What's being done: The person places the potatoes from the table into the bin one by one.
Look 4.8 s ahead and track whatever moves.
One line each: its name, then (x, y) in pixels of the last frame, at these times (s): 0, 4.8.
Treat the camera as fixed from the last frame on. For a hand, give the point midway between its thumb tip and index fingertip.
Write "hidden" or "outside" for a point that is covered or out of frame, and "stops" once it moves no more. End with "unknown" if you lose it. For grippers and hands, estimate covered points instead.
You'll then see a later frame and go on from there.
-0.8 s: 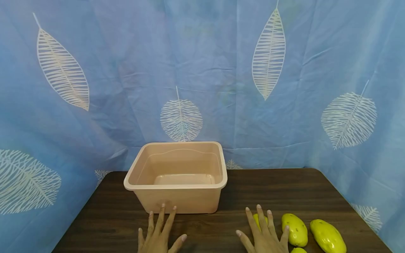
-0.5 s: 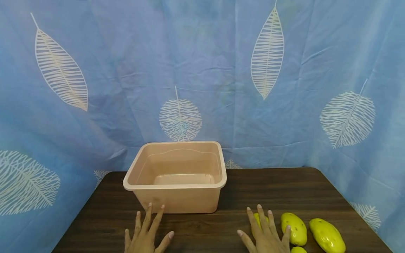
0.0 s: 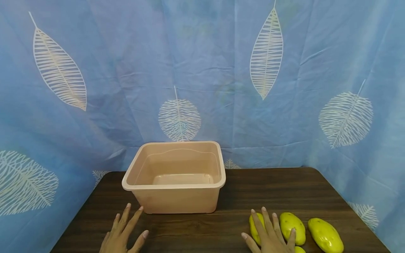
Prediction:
left hand: (149, 220) (139, 187)

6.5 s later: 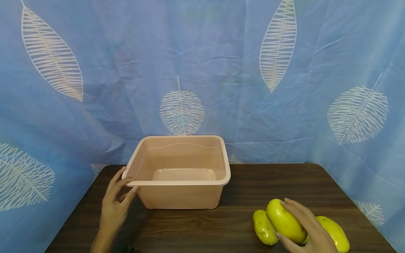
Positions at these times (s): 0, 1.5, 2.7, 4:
yellow potato: (285, 221) (228, 175) (183, 138) (163, 137)
right hand: (282, 218) (226, 175) (182, 138) (161, 139)

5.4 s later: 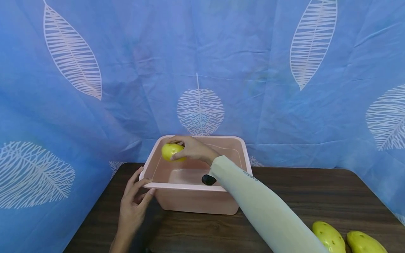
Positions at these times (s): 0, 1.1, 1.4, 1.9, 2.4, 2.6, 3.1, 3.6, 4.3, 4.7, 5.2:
yellow potato: (173, 153) (171, 167) (171, 170) (169, 170) (176, 180) (176, 180) hidden hidden hidden hidden hidden
right hand: (173, 151) (173, 167) (173, 170) (173, 170) (173, 169) (173, 169) (173, 169) (173, 169) (173, 166) (176, 168) (181, 162)

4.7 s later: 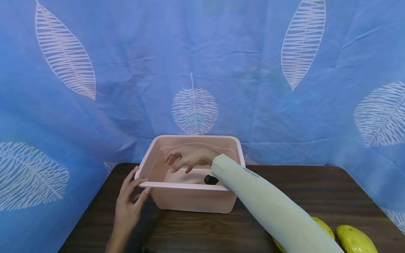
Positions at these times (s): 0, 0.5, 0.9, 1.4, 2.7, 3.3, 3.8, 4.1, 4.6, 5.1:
right hand: (171, 167) (176, 162) (184, 160) (197, 158) (259, 167) (282, 178) (289, 192) (289, 195) (287, 204) unknown

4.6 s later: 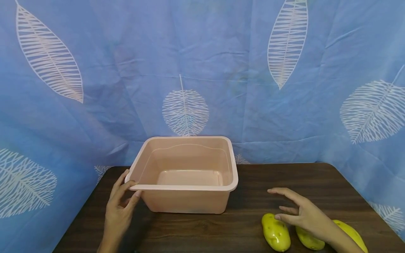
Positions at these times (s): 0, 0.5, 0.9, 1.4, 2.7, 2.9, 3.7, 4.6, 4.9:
yellow potato: (276, 232) (276, 232) (276, 232) (276, 232) (276, 232) (276, 232) (277, 224) (281, 205) (280, 196)

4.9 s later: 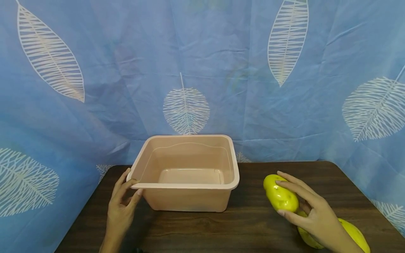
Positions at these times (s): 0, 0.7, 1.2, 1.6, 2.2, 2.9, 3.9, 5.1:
yellow potato: (281, 194) (271, 172) (257, 161) (245, 154) (233, 146) (215, 139) (193, 135) (176, 139)
right hand: (283, 195) (274, 174) (258, 164) (246, 156) (233, 147) (214, 140) (190, 136) (173, 140)

